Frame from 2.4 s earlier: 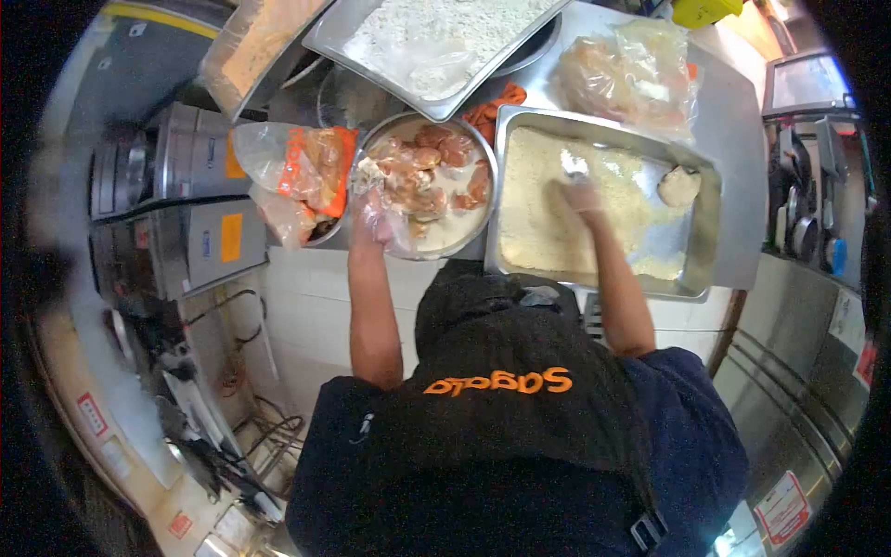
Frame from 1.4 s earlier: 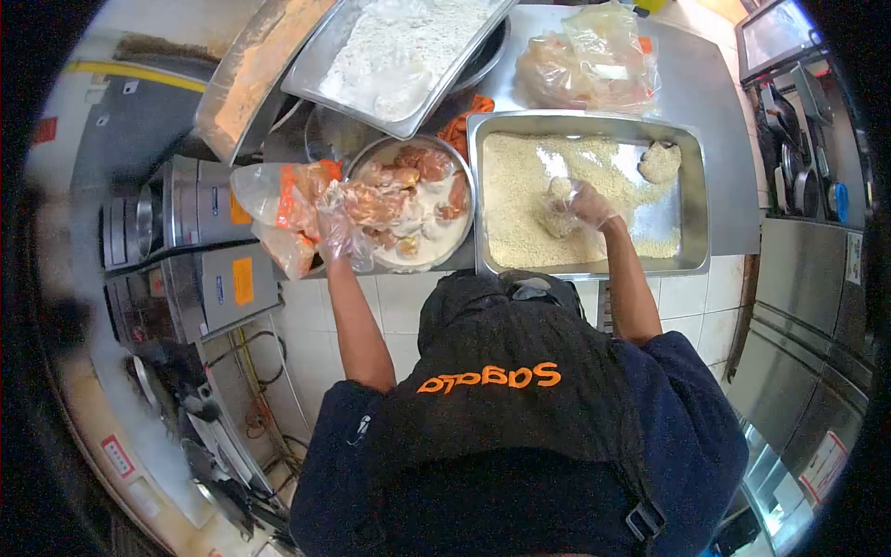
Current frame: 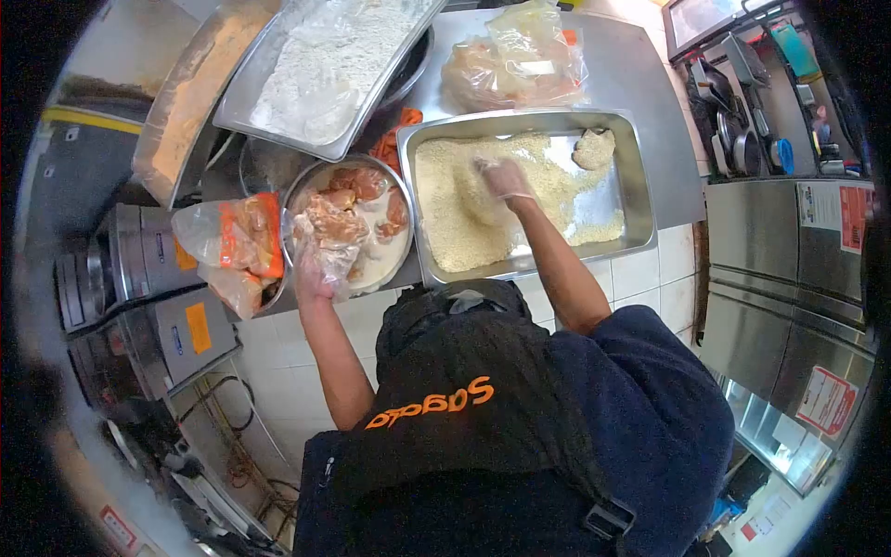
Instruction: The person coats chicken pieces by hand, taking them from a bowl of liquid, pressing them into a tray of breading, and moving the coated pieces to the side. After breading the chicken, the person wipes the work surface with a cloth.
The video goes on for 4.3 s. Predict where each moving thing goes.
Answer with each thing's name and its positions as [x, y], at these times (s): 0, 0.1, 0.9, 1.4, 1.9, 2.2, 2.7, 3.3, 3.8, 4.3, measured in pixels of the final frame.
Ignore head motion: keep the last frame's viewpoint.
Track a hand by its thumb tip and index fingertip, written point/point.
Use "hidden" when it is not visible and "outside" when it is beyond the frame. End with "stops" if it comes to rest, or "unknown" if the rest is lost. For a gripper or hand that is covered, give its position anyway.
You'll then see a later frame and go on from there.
chicken piece: [484, 195] [485, 195] [488, 197] [490, 198] [509, 183] [505, 196] hidden hidden [554, 191] [563, 203]
left hand: [311, 233]/[318, 219] [310, 232]/[319, 219] [314, 235]/[324, 226] [333, 239]/[331, 224] [319, 236]/[315, 222] [339, 239]/[335, 222] [336, 255]/[323, 241] [342, 252]/[326, 236] [341, 244]/[324, 229] [346, 239]/[329, 222]
right hand: [472, 166]/[477, 162] [461, 160]/[473, 149] [455, 184]/[462, 168] [476, 198]/[493, 173] [502, 203]/[512, 187] [505, 247]/[512, 231] [475, 203]/[482, 194] [494, 176]/[496, 168] [574, 185]/[569, 172] [573, 185]/[566, 179]

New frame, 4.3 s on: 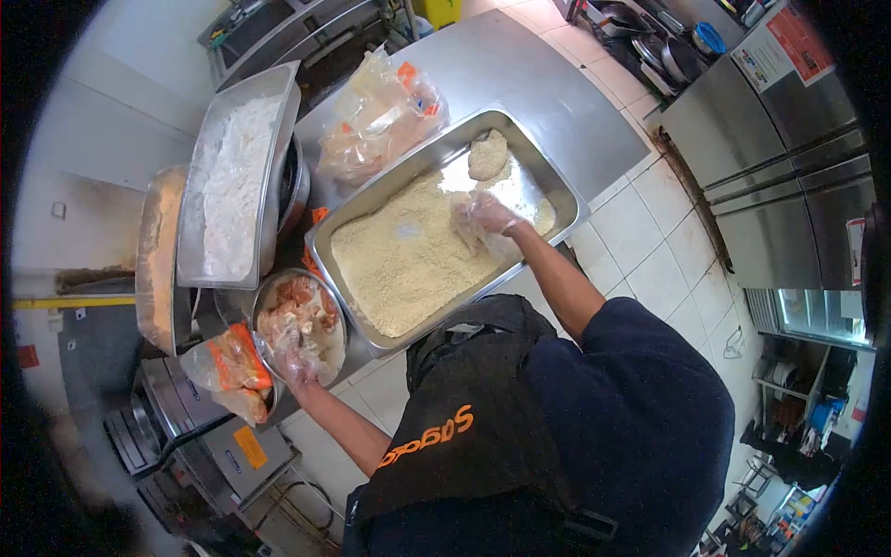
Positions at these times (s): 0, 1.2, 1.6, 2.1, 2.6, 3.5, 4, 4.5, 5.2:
chicken piece: [469, 226] [507, 185] stops
chicken piece: hidden [287, 304] [385, 255] [394, 261] hidden hidden [410, 274] [392, 239] [397, 232]
left hand: [293, 341]/[281, 331] [278, 319]/[276, 309] [349, 281]/[352, 273] [325, 340]/[313, 332] [343, 323]/[335, 321] [295, 348]/[279, 332] [289, 350]/[290, 341] [287, 342]/[294, 332] [303, 335]/[298, 324]
right hand: [461, 206]/[459, 203] [394, 273]/[388, 258] [435, 220]/[437, 210] [443, 242]/[446, 237] [408, 225]/[409, 220] [359, 257]/[362, 238] [389, 279]/[400, 260] [399, 242]/[393, 226] [370, 269]/[372, 277]

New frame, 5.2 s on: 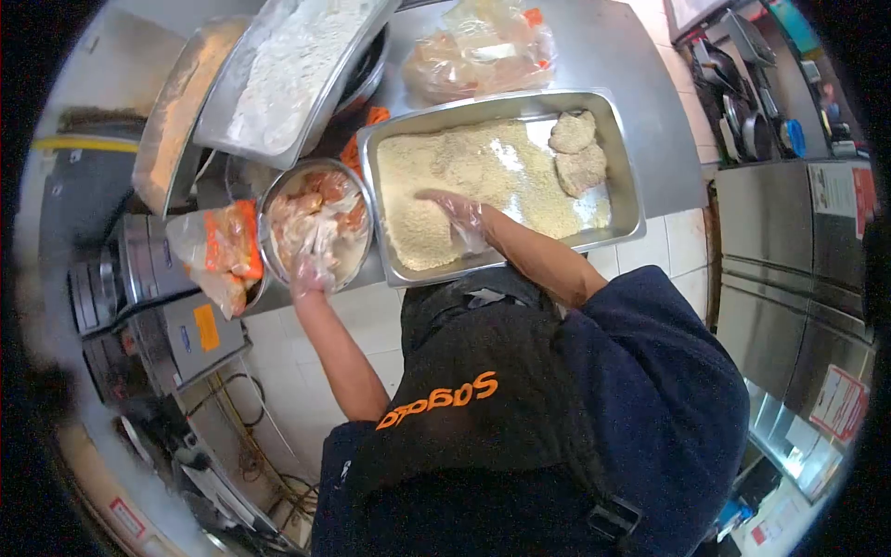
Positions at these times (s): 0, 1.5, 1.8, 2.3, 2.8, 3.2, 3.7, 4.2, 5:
chicken piece: [466, 167] [462, 204] [456, 162] [466, 179] hidden hidden hidden [459, 163] [588, 211]
left hand: [320, 236]/[316, 223] [302, 237]/[298, 227] [310, 243]/[302, 229] [293, 229]/[287, 212] [304, 241]/[295, 226] [300, 239]/[295, 225] [306, 228]/[299, 219] [300, 231]/[294, 219] [284, 232]/[278, 220]
right hand: [425, 194]/[418, 201] [445, 193]/[460, 189] [453, 180]/[454, 168] [429, 237]/[441, 232] [451, 176]/[460, 166] [501, 162]/[507, 158] [503, 211]/[514, 208] [455, 172]/[472, 158] [581, 179]/[591, 170]

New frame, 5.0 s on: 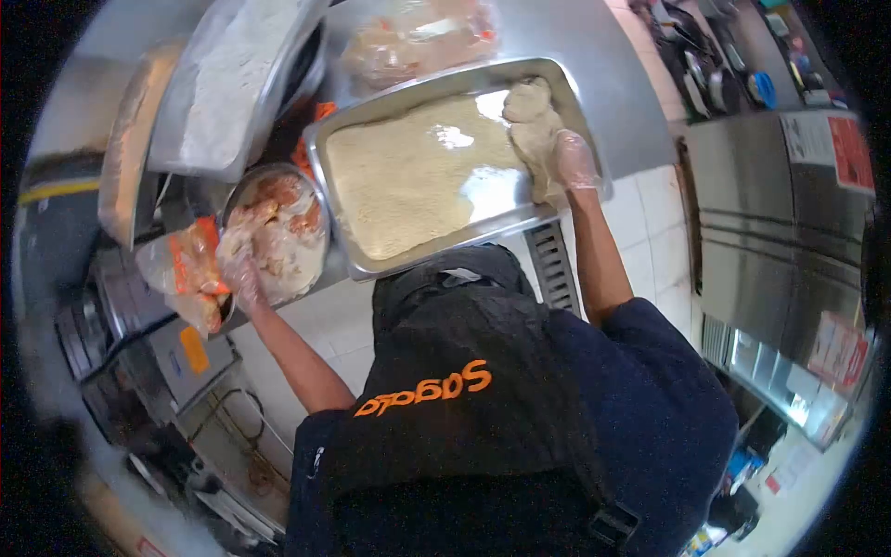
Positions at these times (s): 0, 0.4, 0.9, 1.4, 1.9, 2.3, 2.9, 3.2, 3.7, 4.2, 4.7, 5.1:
chicken piece: [248, 223] [229, 244] [348, 184] [392, 190] [392, 190] [392, 190] [392, 190] [392, 190] hidden hidden hidden [413, 201]
left hand: [244, 243]/[236, 232] [233, 247]/[221, 240] [338, 193]/[338, 173] [261, 219]/[264, 207] [228, 241]/[239, 221] [260, 232]/[259, 222] [317, 232]/[298, 223] [322, 229]/[312, 236] [287, 242]/[284, 234] [278, 267]/[269, 256] [269, 255]/[261, 247] [266, 256]/[262, 243]
right hand: [539, 147]/[548, 136] [364, 219]/[353, 193] [441, 150]/[443, 140] [408, 139]/[416, 132] [281, 286]/[294, 263] [311, 277]/[313, 275] [457, 174]/[473, 156] [432, 196]/[440, 186] [370, 137]/[368, 133] [369, 189]/[375, 169] [358, 177]/[372, 147] [384, 200]/[406, 198]

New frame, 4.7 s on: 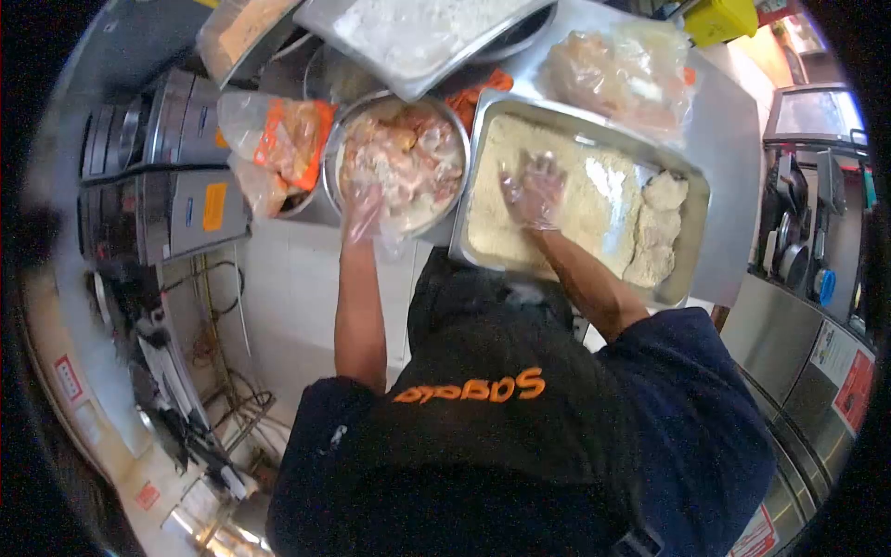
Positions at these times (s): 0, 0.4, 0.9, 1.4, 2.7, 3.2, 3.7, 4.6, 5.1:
chicken piece: hidden [542, 220] [556, 183] hidden hidden [549, 216] [572, 202] [571, 196] [571, 193]
left hand: [380, 183]/[373, 169] [376, 182]/[374, 165] [384, 175]/[385, 167] [403, 179]/[397, 165] [390, 181]/[382, 165] [385, 172]/[377, 160] [381, 175]/[374, 162] [376, 174]/[372, 163] [387, 167]/[384, 155]
right hand: [511, 169]/[535, 150] [519, 204]/[532, 210] [565, 197]/[566, 173] [513, 206]/[506, 205] [534, 171]/[549, 151] [538, 193]/[562, 183] [565, 212]/[578, 196] [544, 186]/[552, 179] [568, 196]/[580, 191]

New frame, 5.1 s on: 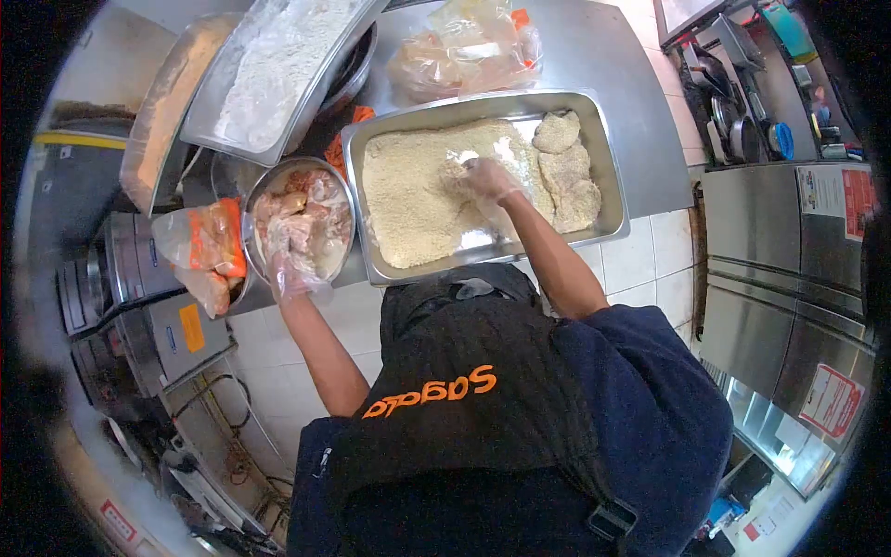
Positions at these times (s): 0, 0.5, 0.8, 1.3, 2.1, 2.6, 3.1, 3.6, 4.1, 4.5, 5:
chicken piece: [461, 178] [542, 134] [549, 133] [557, 133] stops
chicken piece: [290, 233] [283, 233] [281, 237] [279, 231] [420, 207] [420, 207] hidden hidden hidden hidden [436, 224]
left hand: [278, 229]/[278, 220] [270, 230]/[269, 221] [274, 236]/[270, 225] [283, 238]/[278, 227] [386, 215]/[381, 203] [330, 234]/[318, 238] [333, 225]/[328, 224] [286, 227]/[281, 222] [301, 236]/[289, 217] [298, 241]/[297, 233] [302, 242]/[303, 236]
right hand: [455, 182]/[469, 172] [555, 123]/[554, 122] [550, 116]/[558, 114] [382, 213]/[381, 182] [450, 154]/[458, 148] [483, 175]/[490, 166] [447, 180]/[448, 176] [384, 185]/[395, 179] [394, 187]/[405, 176] [393, 199]/[404, 169] [426, 221]/[438, 194]

